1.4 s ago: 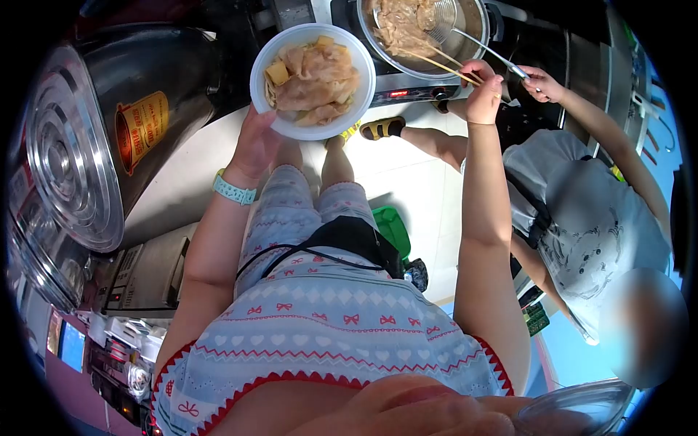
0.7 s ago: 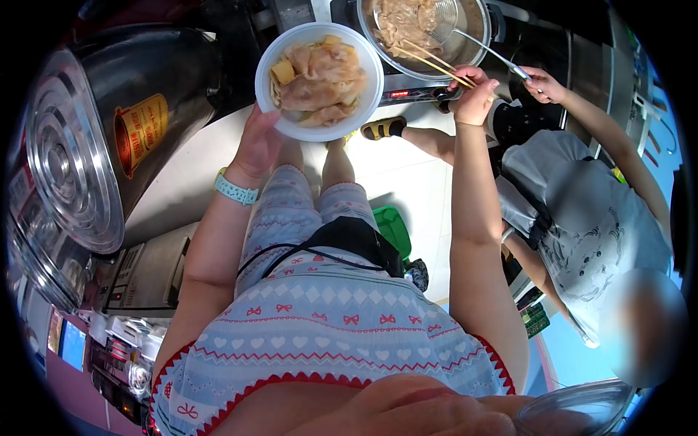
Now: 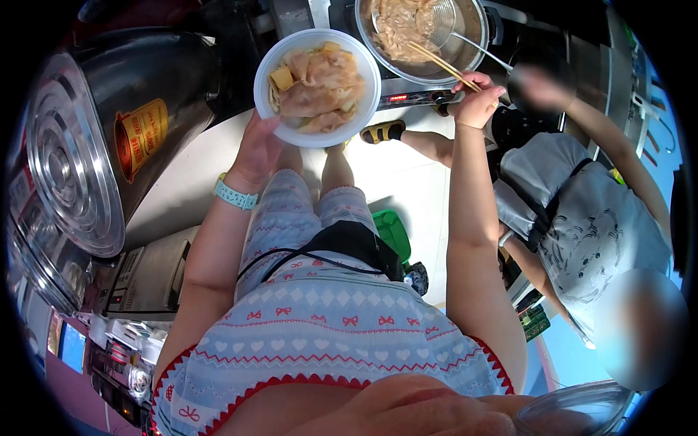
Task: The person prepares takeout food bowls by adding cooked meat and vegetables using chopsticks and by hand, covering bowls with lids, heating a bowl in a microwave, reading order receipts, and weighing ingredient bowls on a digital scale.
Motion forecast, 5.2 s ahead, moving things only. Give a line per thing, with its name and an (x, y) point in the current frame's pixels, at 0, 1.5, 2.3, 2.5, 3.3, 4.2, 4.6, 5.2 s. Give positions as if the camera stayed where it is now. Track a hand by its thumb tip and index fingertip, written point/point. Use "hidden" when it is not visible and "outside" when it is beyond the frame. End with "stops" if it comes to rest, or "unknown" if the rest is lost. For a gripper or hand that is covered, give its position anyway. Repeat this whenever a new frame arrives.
white plastic bowl of noodles and meat: (317, 87) hidden (328, 82) hidden hidden hidden (330, 69) (332, 64)
pair of wooden chopsticks: (447, 66) (434, 60) (477, 54) (474, 53) (470, 59) (426, 66) (385, 95) (397, 81)
thin slice of cooked meat: hidden hidden hidden hidden hidden (354, 56) (314, 73) hidden
right hand: (504, 90)/(462, 78) (483, 94)/(450, 81) (517, 102)/(497, 78) (518, 98)/(496, 74) (523, 79)/(484, 65) (488, 77)/(469, 81) (487, 87)/(427, 96) (508, 115)/(436, 99)

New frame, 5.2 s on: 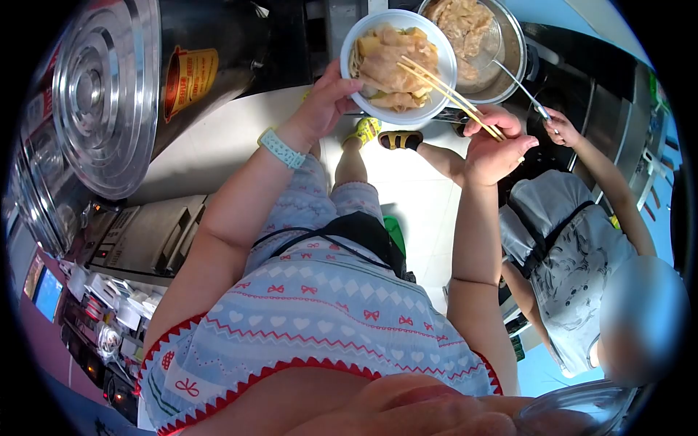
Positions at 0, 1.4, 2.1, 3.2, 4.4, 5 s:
white plastic bowl of noodles and meat: (398, 68) (372, 78) (378, 79) (388, 75) (395, 62) (387, 61)
pair of wooden chopsticks: (454, 98) (513, 85) (505, 91) (504, 74) (478, 106) (456, 112)
left hand: (356, 80)/(362, 58) (327, 94)/(340, 74) (333, 93)/(344, 71) (346, 87)/(356, 65) (349, 76)/(360, 58) (343, 77)/(352, 57)
right hand: (538, 148)/(482, 121) (553, 118)/(525, 99) (538, 135)/(520, 114) (550, 109)/(515, 88) (548, 127)/(516, 125) (526, 179)/(478, 128)

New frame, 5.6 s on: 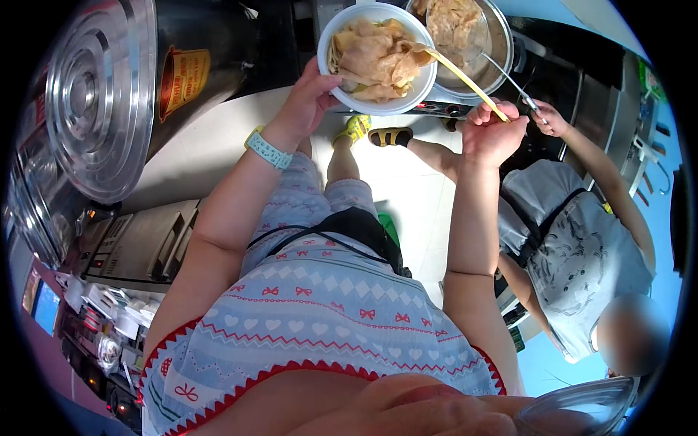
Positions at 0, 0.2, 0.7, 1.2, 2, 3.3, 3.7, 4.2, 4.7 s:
white plastic bowl of noodles and meat: (377, 59) (376, 58) (381, 58) (318, 94) (106, 327) (112, 321) stops
pair of wooden chopsticks: (467, 81) (477, 83) (449, 71) (468, 94) (78, 321) (107, 319) (101, 304) (96, 311) (99, 318)
thin slice of cooked meat: (414, 57) (426, 62) (377, 47) hidden hidden hidden hidden hidden hidden
left hand: (335, 76)/(341, 54) (334, 75)/(340, 52) (338, 76)/(343, 52) (258, 146)/(269, 96) (122, 344)/(116, 325) (117, 325)/(118, 319) (111, 319)/(113, 315) (110, 318)/(116, 316) (111, 322)/(118, 321)
right hand: (528, 120)/(500, 110) (531, 116)/(510, 113) (517, 90)/(494, 92) (570, 116)/(527, 126) (50, 312)/(69, 328) (89, 309)/(94, 313) (83, 299)/(88, 300) (84, 314)/(91, 309) (86, 320)/(93, 318)

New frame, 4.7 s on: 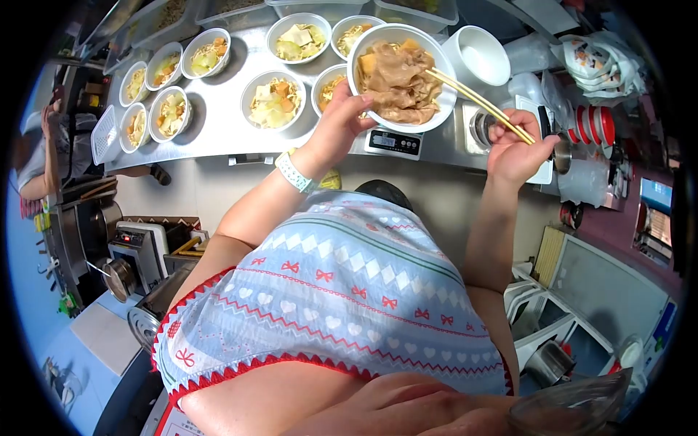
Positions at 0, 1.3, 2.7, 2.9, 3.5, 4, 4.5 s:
white plastic bowl of noodles and meat: (401, 78) (441, 76) (407, 80) (378, 102) (362, 143) (314, 275) (330, 290)
pair of wooden chopsticks: (484, 104) (492, 94) (543, 101) (552, 83) hidden hidden hidden
left hand: (367, 97)/(371, 77) (412, 93)/(408, 76) (373, 97)/(387, 91) (346, 126)/(356, 109) (344, 190)/(355, 167) (321, 300)/(308, 283) (345, 297)/(337, 296)
right hand: (562, 140)/(513, 122) (566, 122)/(511, 100) (578, 126)/(560, 118) (562, 97)/(559, 94) (513, 17)/(508, 8) (363, 185)/(357, 181) (300, 310)/(313, 306)

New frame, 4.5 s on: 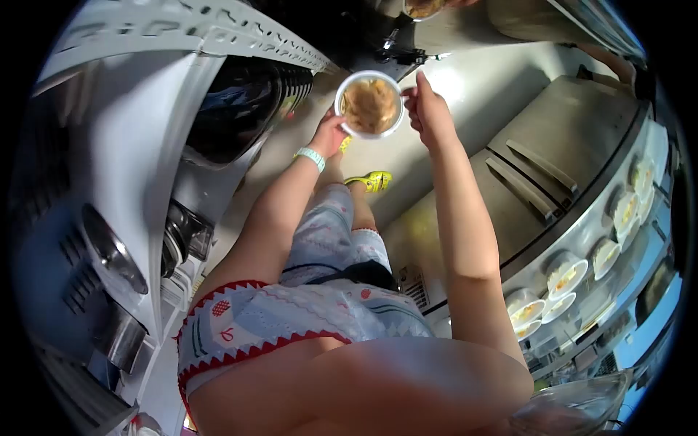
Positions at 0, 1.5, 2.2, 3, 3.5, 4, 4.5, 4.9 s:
white plastic bowl of noodles and meat: (370, 105) (364, 71) stops
left hand: (344, 120)/(348, 102) (339, 83)/(342, 82) (345, 91)/(347, 89) (341, 85)/(344, 85) (340, 86)/(342, 84) (353, 95)/(354, 96) (342, 84)/(343, 84) (353, 100)/(355, 99)
right hand: (419, 74)/(404, 96) (381, 64)/(376, 70) stops

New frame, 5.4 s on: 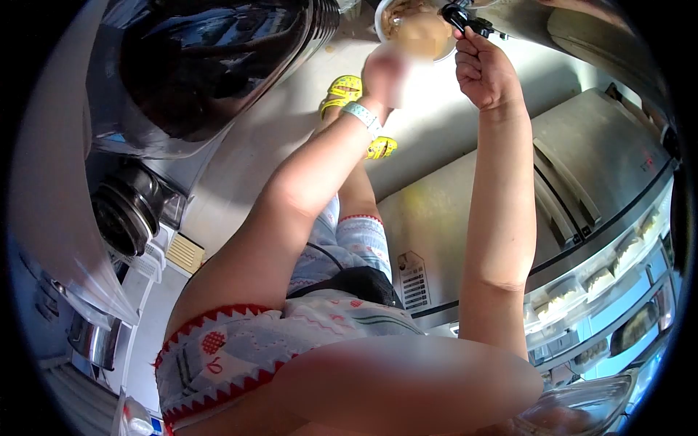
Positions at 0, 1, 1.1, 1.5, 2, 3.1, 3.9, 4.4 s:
left hand: (398, 56)/(396, 52) (382, 44)/(387, 39) (396, 49)/(398, 41) (409, 68)/(406, 60) (384, 37)/(384, 37) (391, 55)/(387, 51) (388, 39)/(393, 34) (391, 58)/(390, 55)

